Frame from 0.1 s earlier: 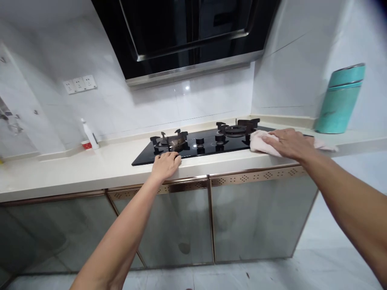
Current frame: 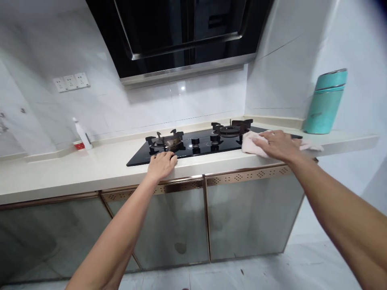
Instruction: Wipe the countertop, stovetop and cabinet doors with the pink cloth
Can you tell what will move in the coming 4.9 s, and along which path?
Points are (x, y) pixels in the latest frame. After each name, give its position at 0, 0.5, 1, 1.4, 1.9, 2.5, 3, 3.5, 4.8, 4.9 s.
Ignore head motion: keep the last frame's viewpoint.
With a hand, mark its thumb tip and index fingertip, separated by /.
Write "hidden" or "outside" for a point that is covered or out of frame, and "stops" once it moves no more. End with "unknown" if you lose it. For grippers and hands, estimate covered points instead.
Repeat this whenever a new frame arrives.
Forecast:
pink cloth: (258, 144) (182, 164) (267, 151) (264, 151) (179, 166) (186, 168) (191, 164) (101, 182) (127, 177) (106, 182)
left hand: (175, 157)/(175, 157) (172, 161)/(174, 156) (174, 156)/(175, 157) (175, 155)/(175, 157) (167, 153)/(172, 154) (184, 154)/(184, 147) (203, 175)/(197, 159) (105, 190)/(103, 169) (133, 184)/(128, 165) (117, 185)/(111, 168)
right hand: (252, 138)/(257, 136) (177, 181)/(174, 161) (267, 161)/(265, 142) (260, 160)/(260, 144) (174, 180)/(171, 157) (196, 159)/(196, 156) (213, 146)/(214, 147) (211, 150)/(215, 147) stops

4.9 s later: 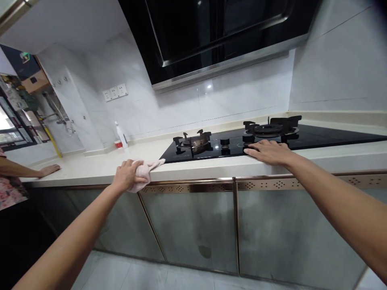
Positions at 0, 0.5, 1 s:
pink cloth: (140, 175) (176, 170) (231, 164)
left hand: (149, 178)/(144, 163) (181, 180)/(176, 164) (243, 175)/(234, 158)

